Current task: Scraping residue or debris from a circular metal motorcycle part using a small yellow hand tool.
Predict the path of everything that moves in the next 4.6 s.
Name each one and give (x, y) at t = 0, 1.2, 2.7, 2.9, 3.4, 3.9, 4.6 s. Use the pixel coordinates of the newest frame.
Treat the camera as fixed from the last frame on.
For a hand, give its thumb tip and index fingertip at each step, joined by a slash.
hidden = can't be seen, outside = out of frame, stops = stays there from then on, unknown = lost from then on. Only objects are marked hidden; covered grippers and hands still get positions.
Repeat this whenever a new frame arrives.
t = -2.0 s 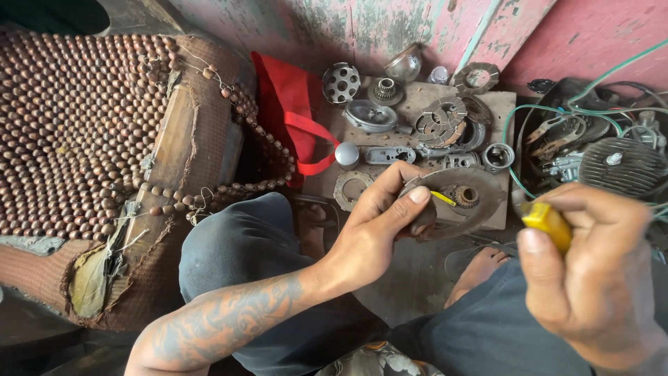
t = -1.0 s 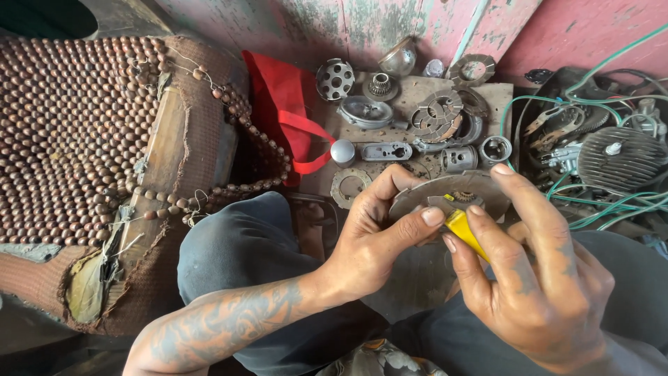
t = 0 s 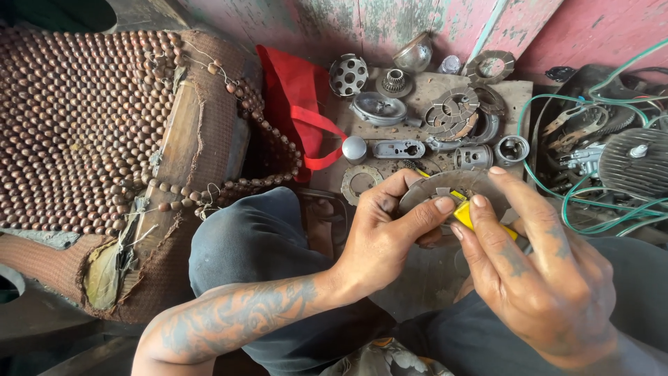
metal clutch plate ring: (453, 196) (449, 198) (455, 192) (451, 193) (451, 191) (454, 192) (430, 189)
yellow utility knife: (472, 216) (464, 213) (464, 209) (464, 203) (462, 204) (467, 209) (467, 200)
left hand: (445, 202)/(426, 214) (444, 202)/(433, 212) (444, 196)/(430, 211) (444, 192)/(428, 211) (442, 194)/(428, 212) (447, 198)/(425, 209) (444, 187)/(408, 207)
right hand: (461, 224)/(475, 203) (461, 223)/(472, 202) (462, 214)/(475, 195) (463, 213)/(475, 194) (460, 210)/(471, 196) (462, 214)/(478, 195) (463, 208)/(473, 187)

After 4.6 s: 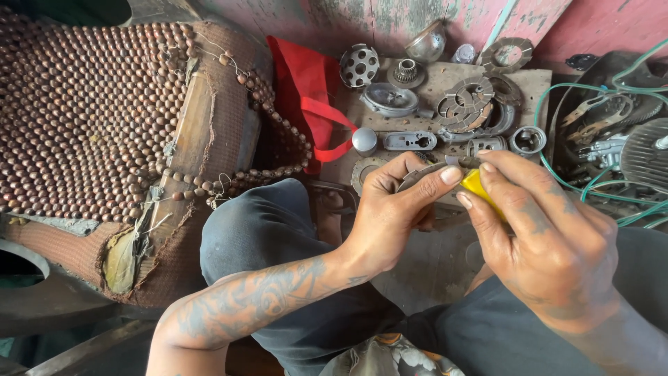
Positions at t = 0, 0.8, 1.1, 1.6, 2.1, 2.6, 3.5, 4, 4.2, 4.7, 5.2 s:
metal clutch plate ring: (438, 174) (464, 179) (464, 169) (488, 170) (499, 169) (506, 175) (512, 155) (508, 159) (506, 160) (511, 163) (518, 168)
yellow utility knife: (477, 186) (527, 170) (582, 220) (561, 188) (541, 201) (595, 176) (491, 198) (478, 198) (477, 199) (479, 202) (486, 205)
left hand: (452, 172)/(416, 194) (428, 161)/(430, 177) (417, 148)/(423, 164) (438, 152)/(464, 137) (444, 162)/(463, 165) (457, 196)/(470, 177) (457, 191)/(466, 177) (453, 197)/(451, 185) (455, 196)/(452, 186) (456, 193)/(453, 192) (462, 198)/(467, 182)
right hand: (472, 194)/(483, 173) (535, 182)/(536, 166) (604, 168)/(567, 173) (566, 198)/(564, 181) (543, 200)/(543, 191) (582, 167)/(602, 165) (489, 207)/(497, 177) (478, 213)/(492, 182) (479, 212)/(491, 182) (479, 214)/(493, 182) (485, 220)/(501, 186)

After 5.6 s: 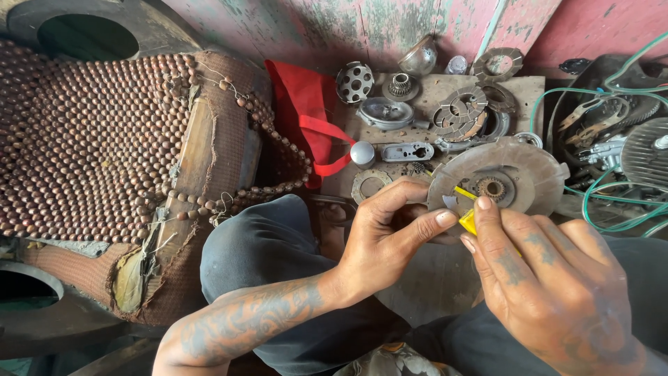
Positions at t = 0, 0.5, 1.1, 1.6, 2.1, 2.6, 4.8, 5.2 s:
metal clutch plate ring: (497, 184) (483, 180) (471, 164) (448, 172) (358, 173) (282, 217) (566, 117) (552, 61)
yellow utility knife: (470, 221) (460, 215) (463, 190) (513, 226) (649, 230) (535, 204) (520, 175) (520, 175)
small yellow-handled wire brush: (462, 191) (462, 191) (462, 191) (462, 191) (462, 191) (462, 191) outside (656, 72)
left hand: (449, 217)/(448, 208) (441, 207)/(431, 211) (430, 183)/(427, 194) (407, 180)/(401, 190) (345, 185)/(346, 181) (291, 248)/(282, 257) (583, 172)/(577, 44) (550, 115)/outside
right hand: (471, 234)/(481, 202) (459, 227)/(470, 196) (459, 200)/(473, 172) (509, 212)/(507, 213) (643, 242)/(645, 225) (550, 217)/(541, 211) outside (622, 80)/(632, 129)

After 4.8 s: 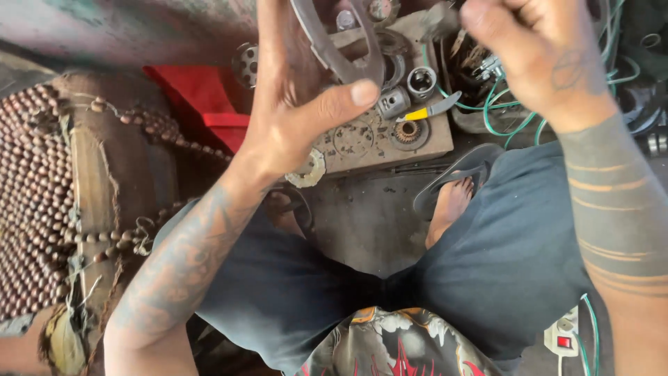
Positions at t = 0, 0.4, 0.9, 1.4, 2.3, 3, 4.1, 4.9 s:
metal clutch plate ring: (339, 37) outside outside outside (282, 26) (289, 31) (289, 23) (288, 25)
small yellow-handled wire brush: (451, 19) outside outside outside (358, 29) (361, 59) (359, 37) (356, 44)
left hand: (374, 83)/outside (313, 38)/outside (297, 34)/outside (315, 63)/outside (330, 92)/outside stops
right hand: (465, 8)/(492, 34) outside/(441, 35) outside/(392, 19) outside/(392, 30) (360, 18)/(380, 53) (363, 49)/(390, 74) (360, 24)/(389, 65) (349, 33)/(390, 63)

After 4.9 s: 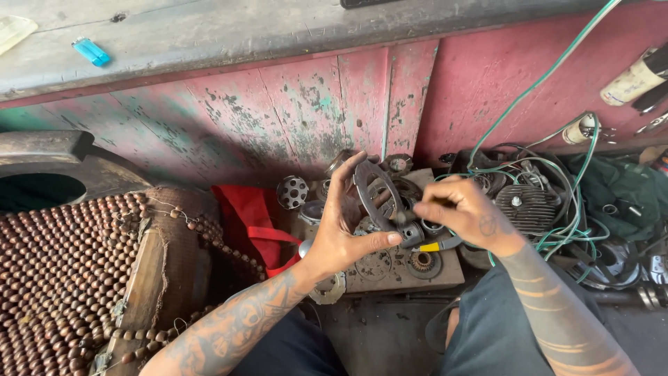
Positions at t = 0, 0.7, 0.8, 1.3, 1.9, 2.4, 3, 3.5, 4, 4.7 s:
left hand: (403, 244)/(365, 155) (403, 242)/(363, 156) (404, 243)/(362, 154) (402, 239)/(359, 153) (401, 240)/(356, 152) (400, 241)/(355, 153) (399, 242)/(357, 153) (390, 229)/(357, 153) (390, 230)/(356, 155) (391, 235)/(359, 154)

